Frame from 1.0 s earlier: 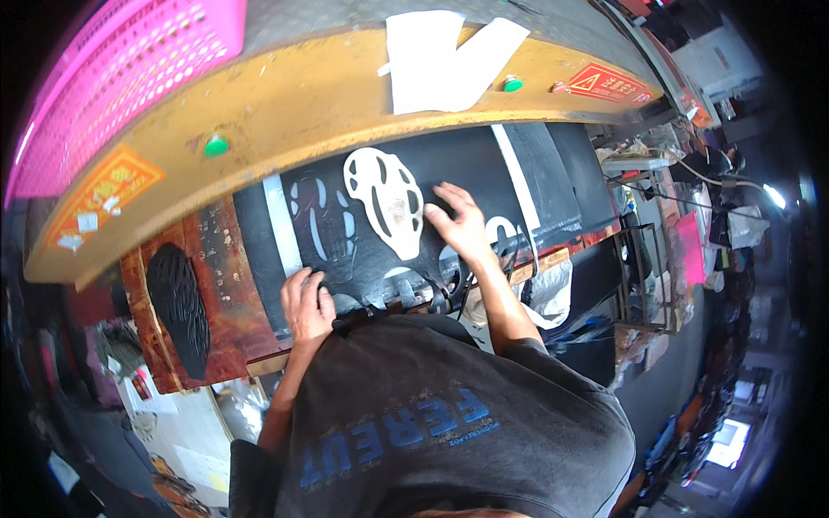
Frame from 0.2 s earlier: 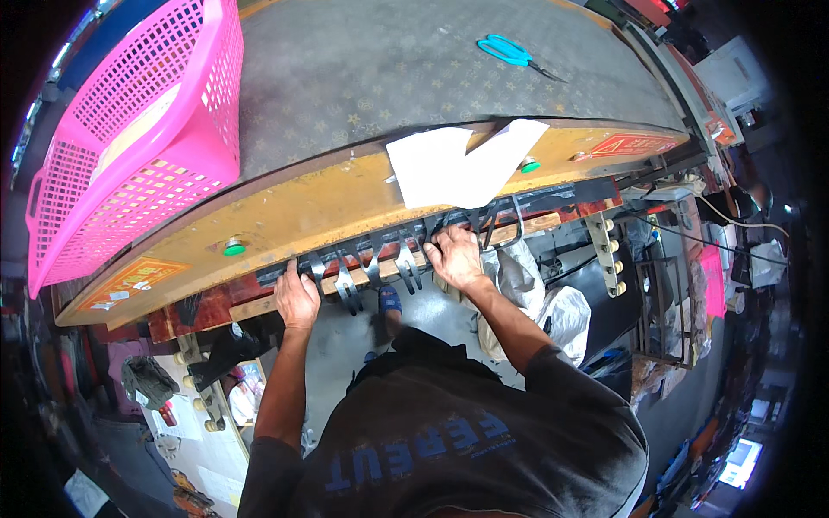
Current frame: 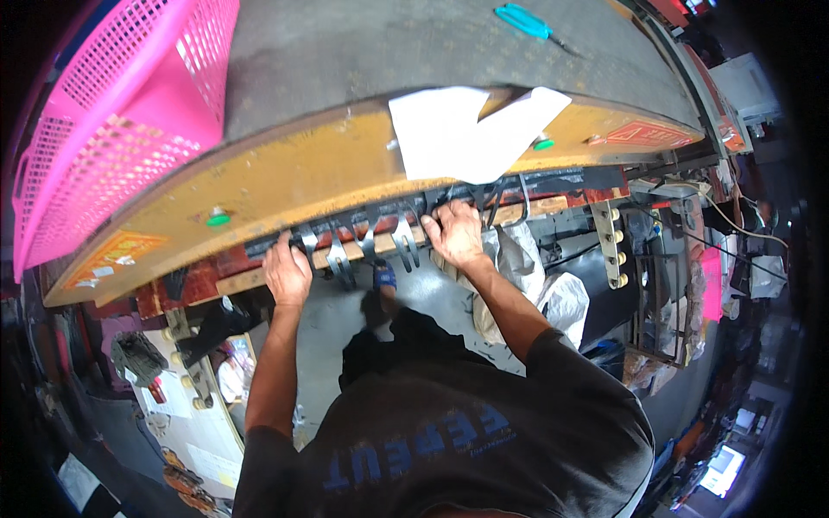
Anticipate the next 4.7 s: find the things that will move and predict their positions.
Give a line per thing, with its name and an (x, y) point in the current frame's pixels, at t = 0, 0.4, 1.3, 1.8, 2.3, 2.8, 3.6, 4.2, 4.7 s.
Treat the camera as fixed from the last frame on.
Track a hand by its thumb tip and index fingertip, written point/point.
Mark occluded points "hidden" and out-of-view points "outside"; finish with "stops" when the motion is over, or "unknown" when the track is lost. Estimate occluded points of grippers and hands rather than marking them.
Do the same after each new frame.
white shoe-shaped cutting die: (399, 253) (399, 253) (472, 264) (447, 223) hidden hidden (448, 230) (514, 240) (508, 250)
black sheet with cut-outs: (369, 220) (402, 230) (419, 282) (412, 259) (390, 215) (401, 210) (427, 265) (429, 272) (425, 273)
red sliding press table: (369, 233) (385, 254) (398, 302) (406, 270) (396, 232) (395, 226) (407, 271) stops
left hand: (295, 249)/(286, 231) (300, 283)/(291, 268) (398, 333)/(396, 335) (384, 283)/(381, 285) (395, 249)/(387, 247) (392, 235)/(382, 232) (427, 305)/(421, 308) (433, 328)/(426, 328) (432, 327)/(426, 328)
right hand: (425, 221)/(436, 218) (440, 254)/(448, 253) (461, 290)/(471, 254) (441, 234)/(459, 206) (504, 168)/(533, 145) (435, 216)/(437, 209) (426, 264)/(442, 226) (497, 265)/(509, 235) (521, 271)/(539, 258)

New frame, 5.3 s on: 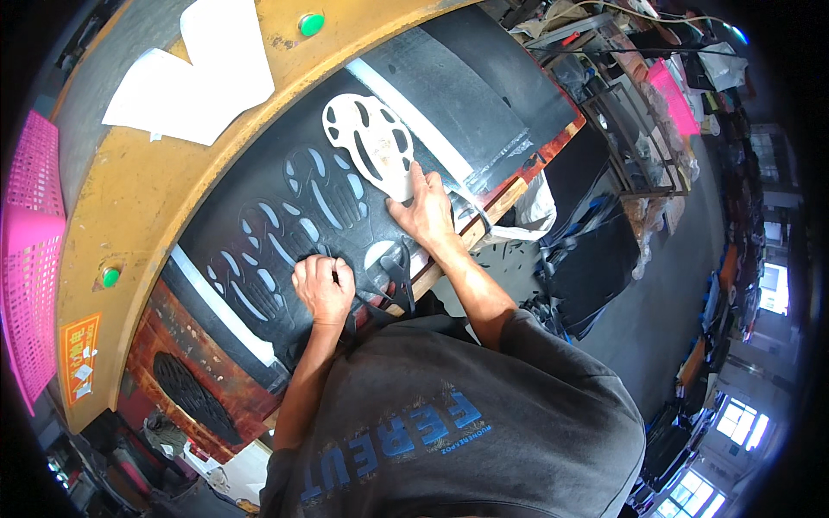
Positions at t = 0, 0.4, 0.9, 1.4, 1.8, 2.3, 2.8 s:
black sheet with cut-outs: (317, 210) (322, 204) (323, 225) (353, 263) (349, 261) (338, 240) (336, 236)
red sliding press table: (317, 227) (317, 227) (318, 228) (349, 250) (348, 246) (342, 242) (338, 236)
left hand: (339, 261)/(334, 266) (334, 260)/(328, 266) (330, 253)/(325, 261) (369, 293)/(360, 294) (371, 296)/(361, 296) (378, 297)/(370, 295) (378, 296)/(370, 294)
right hand: (391, 204)/(416, 162) (385, 205)/(411, 165) (386, 198)/(408, 158) (452, 250)/(452, 222) (418, 209)/(428, 177) (394, 189)/(404, 152) (419, 190)/(426, 159)

